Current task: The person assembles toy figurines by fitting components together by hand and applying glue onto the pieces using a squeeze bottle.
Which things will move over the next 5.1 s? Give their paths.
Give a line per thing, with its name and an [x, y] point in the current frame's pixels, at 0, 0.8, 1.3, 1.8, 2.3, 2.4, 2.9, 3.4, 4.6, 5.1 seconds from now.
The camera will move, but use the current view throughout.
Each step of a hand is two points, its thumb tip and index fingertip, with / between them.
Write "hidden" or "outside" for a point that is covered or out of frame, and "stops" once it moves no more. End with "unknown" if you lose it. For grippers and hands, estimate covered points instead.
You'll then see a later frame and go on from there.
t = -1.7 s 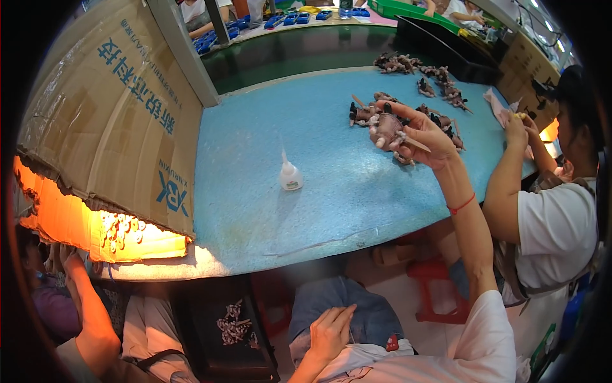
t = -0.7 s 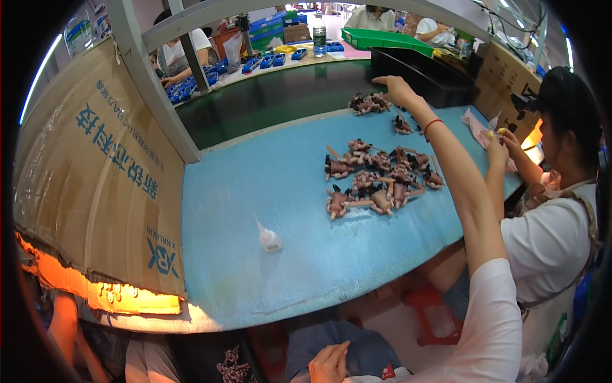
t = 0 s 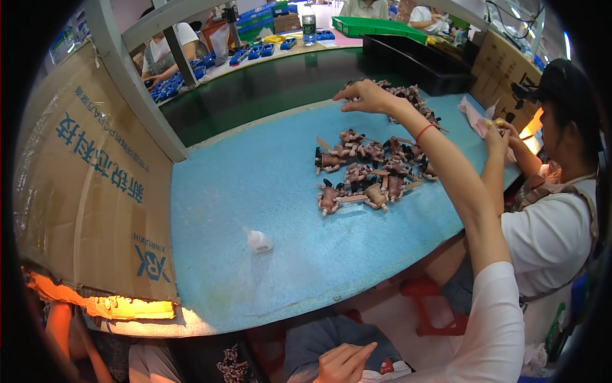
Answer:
brown toy figurine with sword: [356, 90] [355, 80] [347, 236] [304, 371] [280, 370] [278, 370] [266, 375] outside stops
white glue squeeze bottle: [258, 240] [258, 240] [258, 240] [258, 240] [271, 228] [274, 227] [310, 312] outside outside outside
left hand: [365, 357]/[372, 347] [361, 363]/[365, 353] [341, 363]/[342, 354] [314, 368]/[306, 342] [280, 375]/[284, 353] [279, 376]/[283, 354] [285, 382]/[268, 361] [284, 378]/outside [277, 378]/outside [279, 379]/outside
right hand: [343, 111]/[336, 100] [362, 74]/[359, 74] [373, 210]/[348, 205] [313, 362]/[305, 352] [276, 242]/[270, 211] [277, 242]/[272, 216] [315, 321]/[309, 297] outside/[350, 361] outside outside

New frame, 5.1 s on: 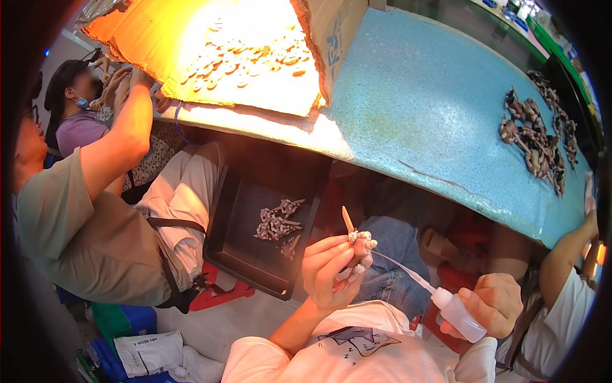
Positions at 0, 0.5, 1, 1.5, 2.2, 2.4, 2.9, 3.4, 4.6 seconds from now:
left hand: [365, 254]/[350, 251] [362, 254]/[349, 251] [363, 258]/[347, 251] [367, 263]/[343, 251] [368, 272]/[340, 258] [365, 269]/[342, 260] [366, 266]/[340, 262] [367, 270]/[338, 262] [372, 271]/[342, 259]
right hand: [429, 323]/[460, 300] [430, 321]/[458, 302] [431, 326]/[459, 300] [438, 329]/[467, 299] [431, 333]/[460, 308] [431, 334]/[460, 310] [435, 336]/[461, 309] [431, 340]/[460, 311] [429, 331]/[461, 301]

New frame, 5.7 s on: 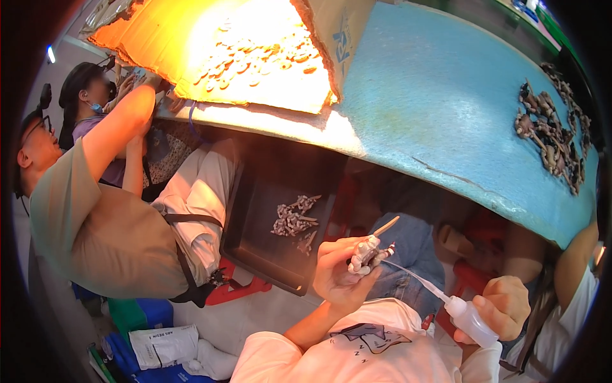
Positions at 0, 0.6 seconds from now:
white glue squeeze bottle: [471, 322] [453, 320]
right hand: [438, 339]/[472, 309] [426, 331]/[456, 307]

